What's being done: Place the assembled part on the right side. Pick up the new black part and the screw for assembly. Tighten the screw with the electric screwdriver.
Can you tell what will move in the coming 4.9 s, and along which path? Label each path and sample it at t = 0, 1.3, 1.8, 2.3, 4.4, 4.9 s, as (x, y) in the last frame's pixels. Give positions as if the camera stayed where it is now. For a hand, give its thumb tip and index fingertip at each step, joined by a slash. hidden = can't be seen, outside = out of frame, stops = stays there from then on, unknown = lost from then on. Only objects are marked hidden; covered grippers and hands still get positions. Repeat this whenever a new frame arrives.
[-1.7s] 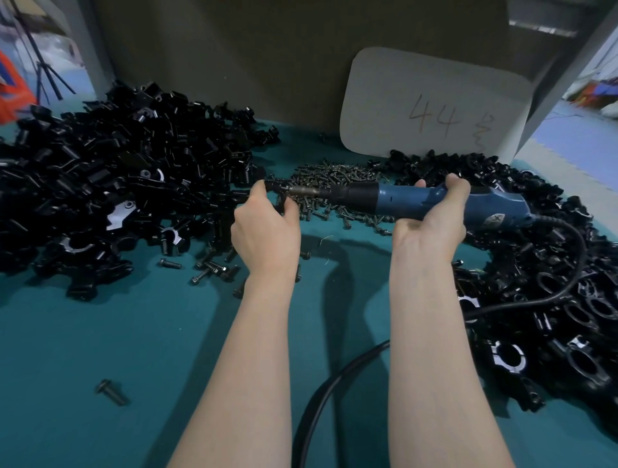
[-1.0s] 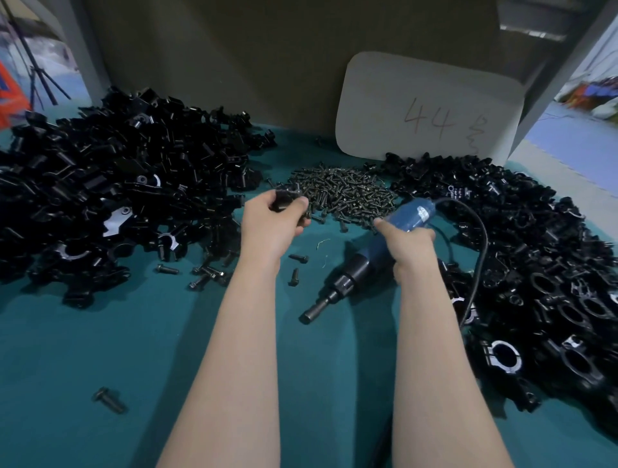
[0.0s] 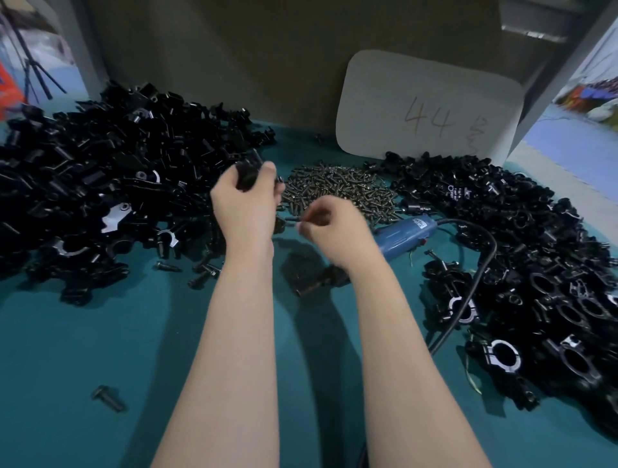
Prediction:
black ring clamp assembly: (251, 173) (322, 204) (319, 202) (320, 205) (286, 205) (290, 211)
small metal screw: (293, 221) (336, 195) (328, 196) (330, 200) (296, 200) (303, 207)
left hand: (267, 164)/(268, 169) (334, 203)/(322, 209) (333, 195)/(322, 208) (332, 203)/(322, 214) (298, 205)/(289, 211) (301, 214)/(287, 220)
right hand: (294, 224)/(298, 220) (335, 191)/(339, 189) (336, 183)/(335, 193) (336, 196)/(337, 201) unknown

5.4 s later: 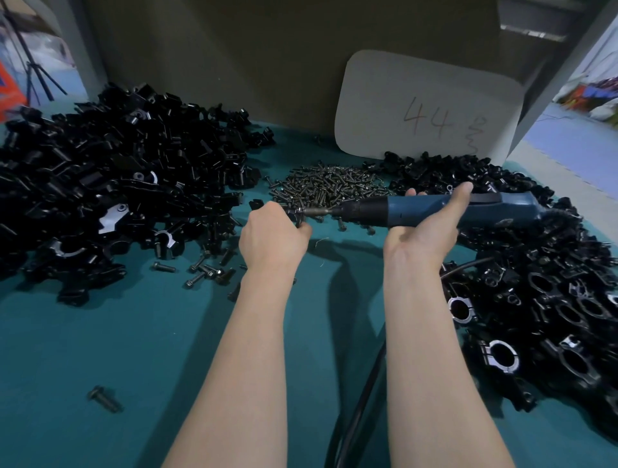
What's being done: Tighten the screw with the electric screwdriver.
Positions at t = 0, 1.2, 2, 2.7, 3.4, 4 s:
blue electric screwdriver: (417, 210) (407, 205) (406, 203) (403, 200) stops
black ring clamp assembly: (292, 214) (282, 214) stops
small metal screw: (300, 210) (292, 209) (288, 209) (285, 206) hidden hidden
left hand: (301, 220)/(288, 224) (294, 219)/(282, 226) (292, 220)/(281, 230) (290, 216)/(277, 224) stops
right hand: (459, 184)/(443, 202) (453, 178)/(436, 186) (469, 179)/(443, 187) (446, 175)/(436, 182) (447, 175)/(438, 179) (446, 174)/(436, 176)

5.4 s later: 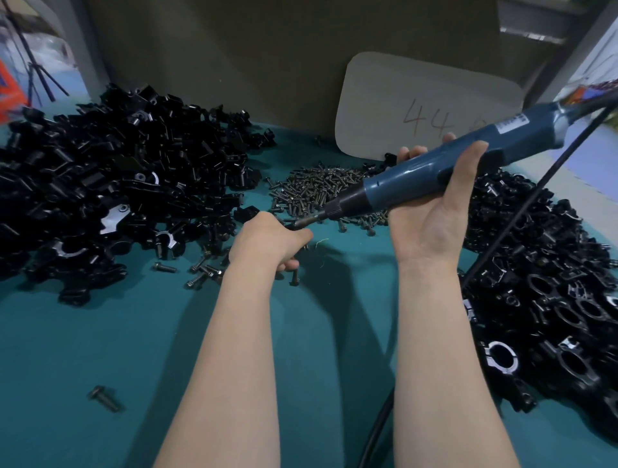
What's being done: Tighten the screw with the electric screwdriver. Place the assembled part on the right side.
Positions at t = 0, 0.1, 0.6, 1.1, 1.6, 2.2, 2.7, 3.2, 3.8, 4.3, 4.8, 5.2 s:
blue electric screwdriver: (423, 175) (426, 170) (428, 181) (423, 176) (422, 163) (412, 161) (410, 164) (408, 162) (420, 134) (390, 229) (387, 237) (386, 239)
black ring clamp assembly: (287, 229) (286, 230) (272, 204) (272, 203) (273, 204) (270, 202) (270, 201) (270, 201) (312, 288) (343, 333) (343, 333) (336, 316)
left hand: (303, 233)/(293, 243) (298, 235)/(286, 245) (282, 196)/(281, 199) (286, 196)/(284, 199) (287, 197)/(286, 200) (282, 197)/(280, 200) (282, 195)/(282, 198) (282, 194)/(282, 198) (289, 236)/(294, 248) (316, 225)/(312, 236) (331, 227)/(322, 231) (355, 209)/(346, 218)
right hand: (477, 146)/(438, 132) (486, 143)/(444, 128) (467, 154)/(453, 155) (458, 149)/(449, 149) (436, 139)/(445, 134) (420, 137)/(444, 128) (418, 139)/(444, 132) (415, 136)/(441, 127) (453, 101)/(410, 87) (387, 215)/(404, 221) (376, 236)/(412, 222) (325, 329)/(346, 308)

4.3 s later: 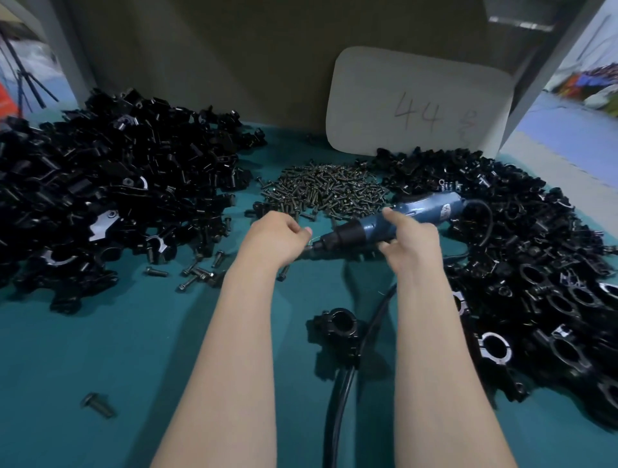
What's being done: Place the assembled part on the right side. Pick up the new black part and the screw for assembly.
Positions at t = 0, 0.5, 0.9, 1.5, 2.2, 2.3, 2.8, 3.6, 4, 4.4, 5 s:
blue electric screwdriver: (382, 225) (380, 233) (427, 221) stops
black ring clamp assembly: (338, 331) (338, 331) (330, 314) (500, 231) (610, 275) (585, 258) hidden hidden hidden hidden hidden
black clamp body: (261, 210) (261, 210) (261, 210) (261, 210) (261, 210) (261, 210) (264, 211) (370, 171) (410, 188) (394, 196) (333, 200)
left hand: (308, 223)/(305, 235) (322, 225)/(314, 229) (345, 206)/(337, 216) (478, 213)/(494, 217) (579, 255)/(559, 262) (545, 225)/(541, 237) (202, 180)/(212, 168) (383, 157)/(380, 166) (407, 179)/(417, 176) (396, 187)/(397, 183) (337, 212)/(335, 192)
right hand: (379, 211)/(396, 216) (368, 232)/(404, 217) (318, 327)/(340, 306) (521, 234)/(534, 204) outside (610, 256)/(614, 236) (256, 210)/(266, 195) (430, 196)/(418, 184) (438, 231)/(450, 223) (449, 221)/(454, 214) (378, 197)/(376, 187)

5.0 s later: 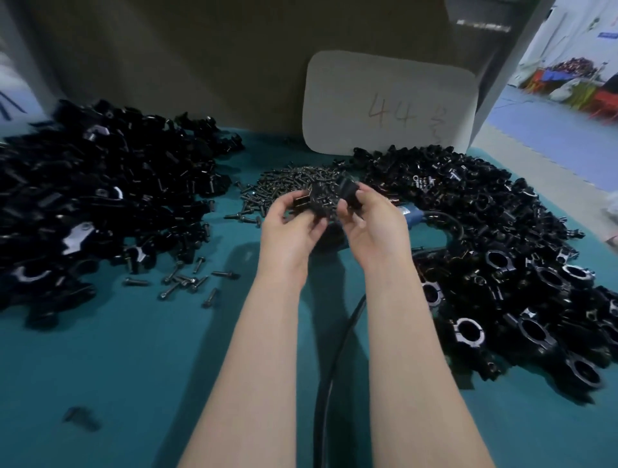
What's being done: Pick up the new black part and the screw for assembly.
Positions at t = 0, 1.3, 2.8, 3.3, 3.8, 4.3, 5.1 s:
black clamp body: (311, 201) (306, 186) (300, 196) (304, 192) (309, 190) (307, 191) (307, 197)
black clamp cap: (349, 191) (330, 195) (322, 196) (315, 189) stops
left hand: (315, 212)/(311, 193) (316, 192)/(318, 183) (296, 202)/(311, 186) (294, 197)/(309, 175) (323, 198)/(315, 170) (322, 193)/(318, 174) (312, 204)/(309, 180)
right hand: (353, 195)/(351, 185) (331, 196)/(329, 183) (318, 200)/(306, 167) (317, 185)/(300, 194) (325, 184)/(314, 185) (324, 186)/(312, 184) (305, 196)/(306, 193)

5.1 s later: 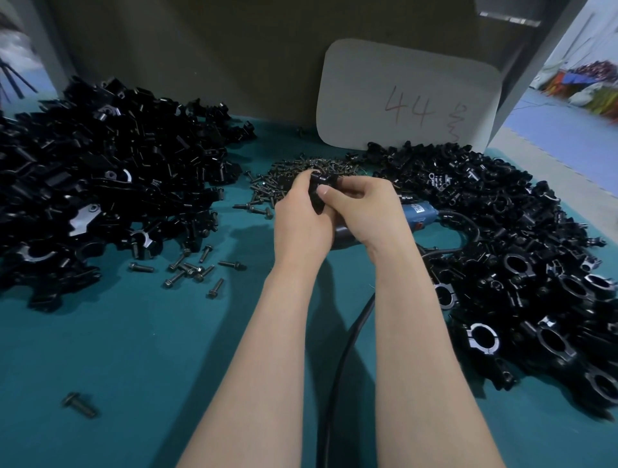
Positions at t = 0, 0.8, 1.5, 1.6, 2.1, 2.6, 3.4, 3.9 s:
black clamp body: (320, 189) (237, 188) (264, 190) (281, 198) (296, 202) (298, 202) (297, 197) (296, 197)
black clamp cap: (330, 181) (252, 195) (272, 181) (287, 189) (303, 195) stops
small metal screw: hidden hidden (312, 194) (324, 182) (308, 189) (304, 192) (305, 187) (303, 187)
left hand: (325, 196)/(323, 172) (251, 182)/(249, 185) (283, 186)/(280, 187) (298, 189)/(294, 191) (311, 192)/(300, 202) (312, 192)/(302, 207) (311, 190)/(303, 199) (307, 193)/(302, 195)
right hand: (318, 188)/(319, 185) (277, 203)/(274, 199) (319, 195)/(316, 185) (325, 181)/(325, 176) (314, 183)/(315, 185) (311, 183)/(309, 186) (313, 182)/(309, 181) (309, 185)/(308, 182)

